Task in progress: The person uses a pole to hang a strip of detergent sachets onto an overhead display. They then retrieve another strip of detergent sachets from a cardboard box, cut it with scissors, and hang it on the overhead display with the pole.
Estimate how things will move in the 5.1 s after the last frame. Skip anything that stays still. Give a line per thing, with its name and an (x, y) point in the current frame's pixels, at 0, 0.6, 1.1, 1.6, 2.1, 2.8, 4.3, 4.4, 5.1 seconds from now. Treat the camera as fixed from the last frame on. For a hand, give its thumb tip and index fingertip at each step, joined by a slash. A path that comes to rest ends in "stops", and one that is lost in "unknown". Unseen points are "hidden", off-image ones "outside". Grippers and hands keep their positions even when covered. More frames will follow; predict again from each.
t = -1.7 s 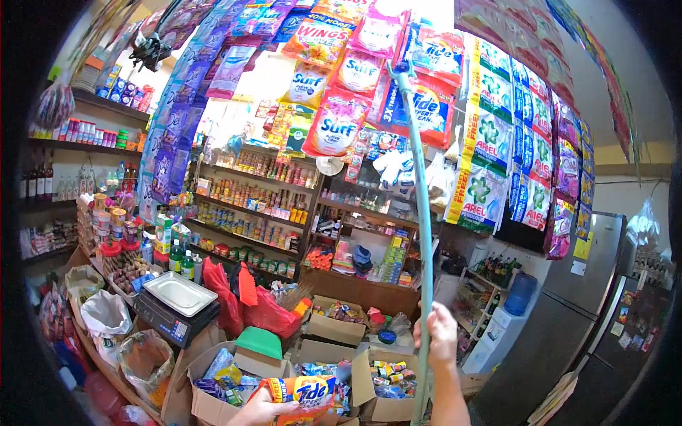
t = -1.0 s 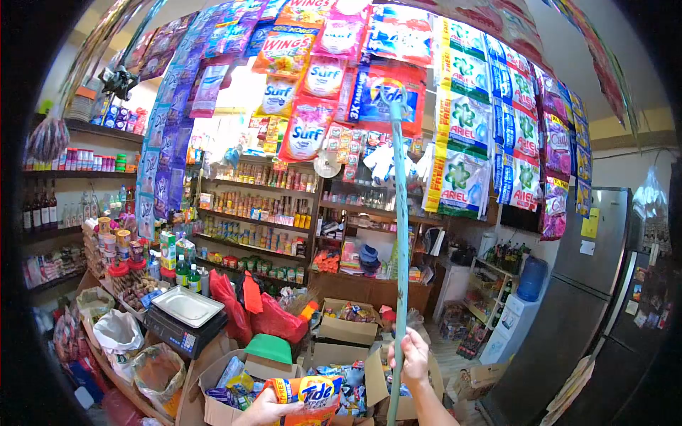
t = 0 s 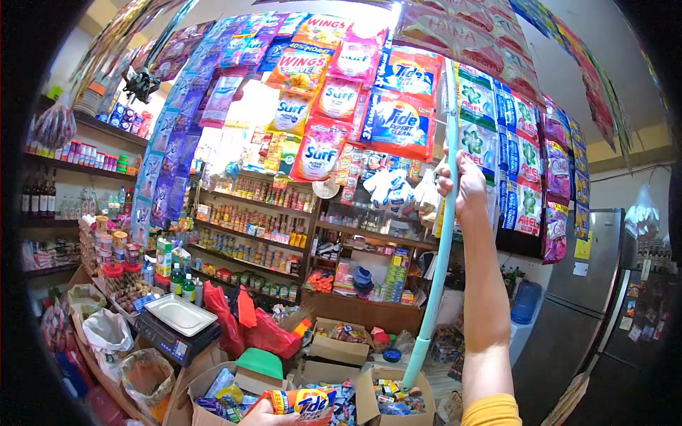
teal forked pole: (449, 213) (464, 191) (466, 187) (492, 219) (463, 256) (441, 289) (432, 297) (433, 294) (429, 260)
long orange Tide twin-pack sachet strip: (303, 405) (311, 404) (307, 403) (324, 401) (325, 408) (321, 419) outside outside (317, 425)
left hand: (298, 416)/(300, 396) (305, 416)/(306, 399) (303, 415)/(302, 398) (317, 412)/(319, 399) (315, 417)/(317, 401) outside/(317, 416) outside outside outside/(315, 421)
right hand: (461, 152)/(448, 151) (464, 110)/(452, 111) (476, 108)/(471, 110) (505, 180)/(498, 180) (460, 289)/(449, 283) (430, 368)/(428, 360) (417, 383)/(416, 371) (416, 381)/(413, 368) (442, 252)/(426, 249)

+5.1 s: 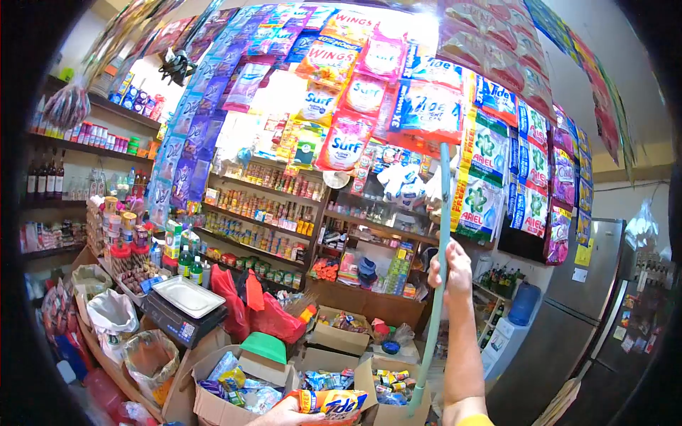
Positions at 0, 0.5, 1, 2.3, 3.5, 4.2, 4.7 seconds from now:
teal forked pole: (443, 250) (469, 200) (456, 177) (425, 285) (405, 388) (382, 408) hidden
long orange Tide twin-pack sachet strip: (330, 405) (315, 403) (311, 396) (328, 394) (357, 359) (410, 357) (423, 328)
orange and blue Tide sachet strip: (430, 101) (423, 88) (441, 82) (413, 140) hidden hidden (503, 183)
left hand: (324, 417)/(328, 400) (311, 415)/(315, 404) (306, 407)/(310, 395) (323, 405)/(330, 393) (345, 289)/(350, 299) (406, 235)/(414, 248) (399, 234)/(415, 244)
right hand: (456, 243)/(441, 240) (477, 168)/(466, 165) (461, 110)/(455, 112) (418, 336)/(412, 328) outside outside outside

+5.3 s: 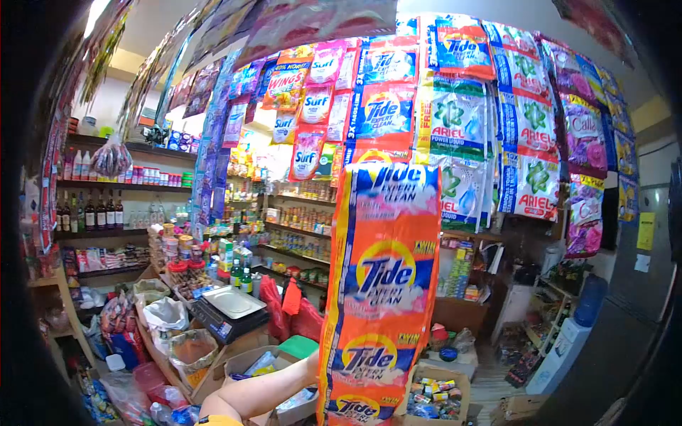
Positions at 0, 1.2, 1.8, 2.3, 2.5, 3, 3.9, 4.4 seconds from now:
teal forked pole: hidden (419, 187) (441, 168) (411, 234) (397, 238) (407, 253) (432, 216) (435, 235)
long orange Tide twin-pack sachet strip: (382, 288) (387, 68) (402, 52) (384, 126) (376, 151) (370, 152) (399, 78) (383, 117)
left hand: (330, 321)/(370, 326) (322, 89)/(351, 90) (352, 76)/(357, 76) (356, 185)/(358, 164) (351, 219)/(352, 194) (339, 242)/(335, 203) (372, 124)/(365, 96) (353, 185)/(352, 158)
right hand: (381, 420)/(385, 413) (399, 232)/(401, 220) (427, 190)/(422, 197) (385, 375)/(395, 340) (367, 390)/(381, 361) (383, 421)/(394, 400) (396, 342)/(413, 307) (403, 418)/(416, 404)

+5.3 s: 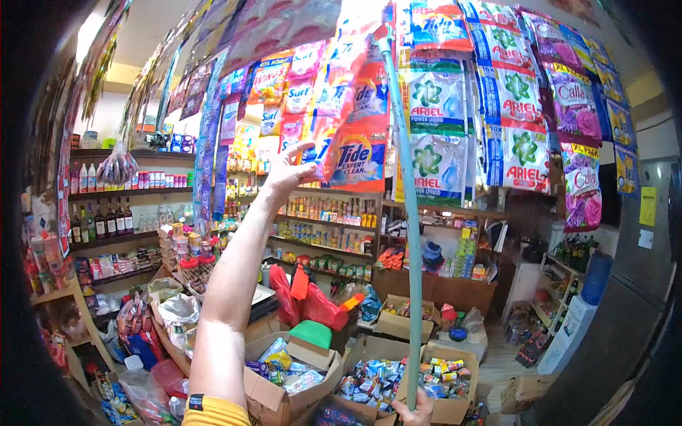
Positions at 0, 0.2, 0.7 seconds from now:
teal forked pole: (412, 218) (424, 206) (435, 195)
long orange Tide twin-pack sachet strip: (336, 101) (350, 108) (356, 104)
left hand: (316, 166)/(314, 145) (321, 163)/(319, 135) (336, 160)/(337, 132)
right hand: (398, 401)/(406, 390) (398, 397)/(409, 380) (397, 376)/(412, 360)

